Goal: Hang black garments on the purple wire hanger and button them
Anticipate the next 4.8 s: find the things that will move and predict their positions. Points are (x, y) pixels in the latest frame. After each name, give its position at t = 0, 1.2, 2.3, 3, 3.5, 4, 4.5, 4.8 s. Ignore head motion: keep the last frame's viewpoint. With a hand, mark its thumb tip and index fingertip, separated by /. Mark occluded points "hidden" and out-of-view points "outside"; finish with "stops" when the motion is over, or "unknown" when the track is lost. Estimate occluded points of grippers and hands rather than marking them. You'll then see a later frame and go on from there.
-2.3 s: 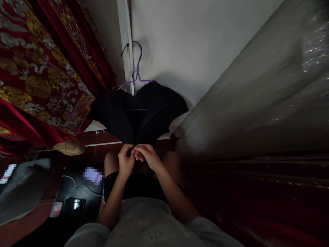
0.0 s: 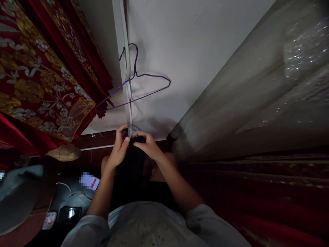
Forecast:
black short-sleeved garment: (134, 156) (140, 136) (145, 134) (151, 125) (116, 160) (137, 126) stops
purple wire hanger: (135, 81) (144, 85) (131, 85) (147, 52) (97, 141) (114, 73) (127, 81) (126, 81)
left hand: (130, 140)/(133, 133) (105, 116)/(107, 120) (115, 87)/(112, 84) (114, 82)/(121, 79) (106, 148)/(111, 151) (91, 117)/(86, 104) (129, 133)/(122, 132) (128, 130)/(124, 134)
right hand: (133, 142)/(132, 140) (156, 117)/(159, 121) unknown

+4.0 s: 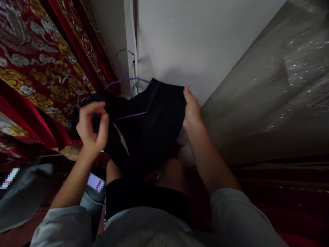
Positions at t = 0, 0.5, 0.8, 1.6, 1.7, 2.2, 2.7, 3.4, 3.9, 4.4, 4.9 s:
black short-sleeved garment: (144, 127) (142, 132) (143, 130) (138, 124) (136, 124) (138, 124) (140, 123) stops
purple wire hanger: (125, 80) (136, 87) stops
left hand: (106, 116)/(103, 105) (136, 134)/(129, 133) (135, 131)/(131, 135) (129, 141)/(128, 149) (131, 141)/(128, 148) (126, 136)/(121, 149) (140, 153)/(140, 151) (143, 153)/(141, 150) (145, 154)/(143, 152) (143, 154)/(141, 152) (144, 157)/(144, 158)
right hand: (186, 85)/(173, 90) (188, 106)/(177, 106) (186, 106)/(173, 106) (162, 131)/(168, 132) (143, 138)/(147, 139) (139, 153)/(141, 162) (142, 149)/(146, 158) (144, 151)/(144, 152) (146, 148)/(145, 149) (145, 143)/(144, 143) (145, 130)/(144, 131)

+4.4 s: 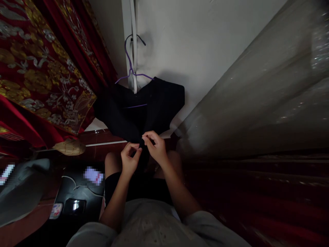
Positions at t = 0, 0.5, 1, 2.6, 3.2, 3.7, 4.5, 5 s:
black short-sleeved garment: (140, 113) (140, 113) (136, 118) (143, 111) (140, 150) (147, 133) (137, 134) (145, 121)
purple wire hanger: (132, 75) (132, 75) (132, 75) (132, 75) (132, 75) (132, 75) (133, 83) (133, 75)
left hand: (141, 148)/(140, 146) (143, 152)/(143, 152) (146, 153)/(146, 155) (110, 127)/(110, 129) (142, 123)/(145, 125) (131, 144)/(128, 147) (101, 120)/(102, 124) (104, 105)/(110, 98)
right hand: (144, 137)/(142, 137) (144, 123)/(143, 124) (144, 94)/(143, 97) (140, 127)/(140, 129) (135, 140)/(132, 127) (144, 104)/(145, 106) (157, 102)/(166, 108) (175, 85)/(177, 82)

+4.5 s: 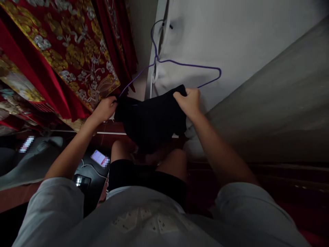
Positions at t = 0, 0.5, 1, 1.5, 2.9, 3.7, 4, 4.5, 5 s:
black short-sleeved garment: (150, 122) (161, 110) (164, 118) (170, 104) (155, 107) (153, 107) (160, 107) (158, 104) (160, 106)
purple wire hanger: (158, 67) (157, 61) (160, 63) (152, 49) (168, 45) (170, 58) stops
left hand: (118, 104)/(118, 107) (124, 89)/(131, 82) (138, 76)/(140, 70) (136, 68)/(132, 77) (116, 102)/(117, 102) (139, 133)/(134, 127) (158, 137)/(158, 133) (157, 137)/(156, 138) (160, 140)/(157, 139)
right hand: (176, 93)/(185, 99) (200, 76)/(202, 73) unknown

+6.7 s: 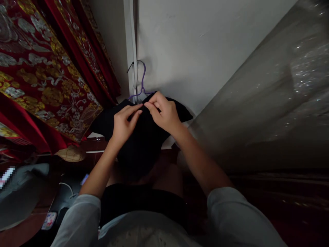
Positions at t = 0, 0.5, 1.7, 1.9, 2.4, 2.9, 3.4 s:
black short-sleeved garment: (141, 134) (140, 133) (144, 126) (138, 149) (140, 167) (136, 147) (147, 144)
purple wire hanger: (143, 93) (143, 93) (143, 93) (143, 93) (143, 93) (143, 93) (154, 93)
left hand: (139, 113)/(142, 109) (137, 108)/(137, 111) (104, 141)/(105, 147) (113, 148)/(116, 150) (138, 147)/(143, 150) (122, 150)/(121, 153) (109, 125)/(111, 124)
right hand: (145, 105)/(148, 109) (139, 114)/(143, 118) (147, 145)/(150, 149) (140, 152)/(142, 153) (138, 149)/(135, 142) (140, 115)/(139, 116) (162, 118)/(164, 120)

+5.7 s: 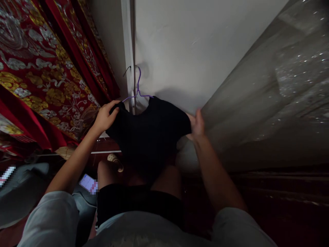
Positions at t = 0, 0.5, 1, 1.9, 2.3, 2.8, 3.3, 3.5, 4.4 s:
black short-sleeved garment: (147, 136) (147, 133) (140, 131) (132, 129) (136, 131) (138, 127) (137, 128) stops
purple wire hanger: (138, 95) (132, 87) (124, 85) (119, 84) (134, 88) (132, 95) stops
left hand: (118, 107)/(122, 103) (124, 98)/(126, 94) unknown
right hand: (186, 109)/(169, 112) (181, 132)/(171, 126) (144, 130)/(147, 112) (171, 93)/(165, 93) (186, 105)/(175, 101) (154, 151)/(156, 149) (142, 159)/(141, 159) (142, 162)/(141, 161) (142, 177)/(142, 170)

